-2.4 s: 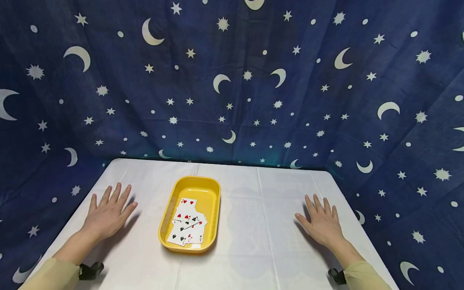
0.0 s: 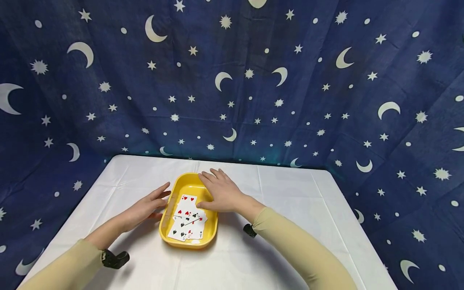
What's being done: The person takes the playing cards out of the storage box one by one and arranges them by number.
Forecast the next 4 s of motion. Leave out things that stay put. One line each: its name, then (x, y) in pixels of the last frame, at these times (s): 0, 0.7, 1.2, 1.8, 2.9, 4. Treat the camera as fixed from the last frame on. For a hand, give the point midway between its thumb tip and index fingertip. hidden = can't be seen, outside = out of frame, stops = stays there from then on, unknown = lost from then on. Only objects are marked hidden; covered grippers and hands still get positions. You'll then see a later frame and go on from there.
right hand: (198, 191) (192, 202) (190, 203) (190, 208) stops

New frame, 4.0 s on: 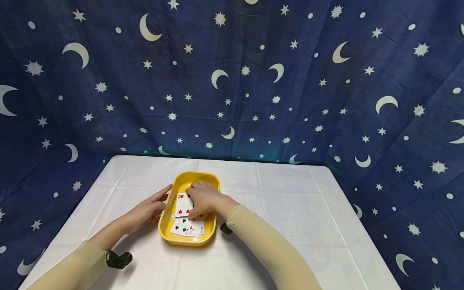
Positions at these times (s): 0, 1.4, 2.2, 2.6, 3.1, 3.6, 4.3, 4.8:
four of hearts playing card: (183, 205) (216, 181) (246, 179) (254, 184) (256, 192) stops
right hand: (187, 207) (219, 183) (250, 181) (258, 186) (259, 193) stops

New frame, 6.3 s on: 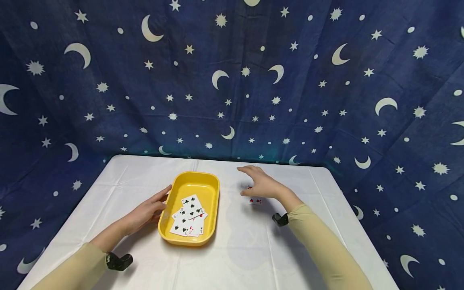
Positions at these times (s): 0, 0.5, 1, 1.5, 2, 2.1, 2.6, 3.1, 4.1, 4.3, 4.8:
right hand: (240, 181) (214, 184) (196, 194) (194, 203) (196, 206) (196, 206) (196, 208) (196, 209) (195, 207) (195, 206) (197, 202)

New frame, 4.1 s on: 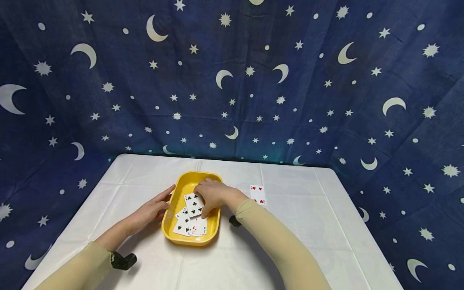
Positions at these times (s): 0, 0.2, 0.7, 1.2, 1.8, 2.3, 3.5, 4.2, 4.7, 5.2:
five of clubs playing card: (194, 205) (195, 203) (195, 200) (205, 193) (228, 185) (251, 183) (265, 201) (262, 218) stops
right hand: (199, 207) (199, 206) (200, 202) (210, 196) (233, 187) (255, 185) (270, 203) (266, 221) stops

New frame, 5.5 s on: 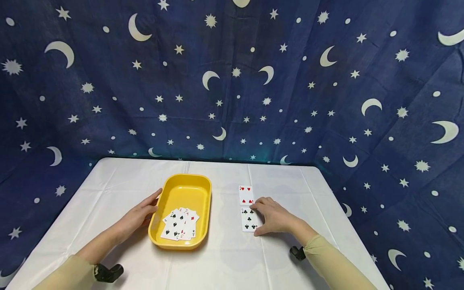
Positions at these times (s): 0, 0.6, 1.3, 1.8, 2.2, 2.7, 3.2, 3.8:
right hand: (253, 222) (253, 216) (221, 203) (195, 209) (183, 216) (178, 229) stops

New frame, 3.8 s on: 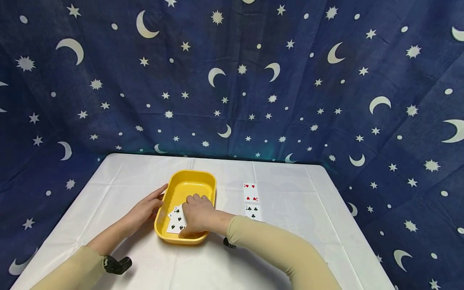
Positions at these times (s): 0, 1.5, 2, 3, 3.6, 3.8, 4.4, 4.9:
five of spades playing card: (180, 219) (194, 201) (219, 192) (264, 199) (276, 210) (277, 213) (275, 216) (274, 217)
right hand: (184, 226) (197, 203) (221, 194) (268, 201) (281, 212) (281, 214) (279, 218) (278, 219)

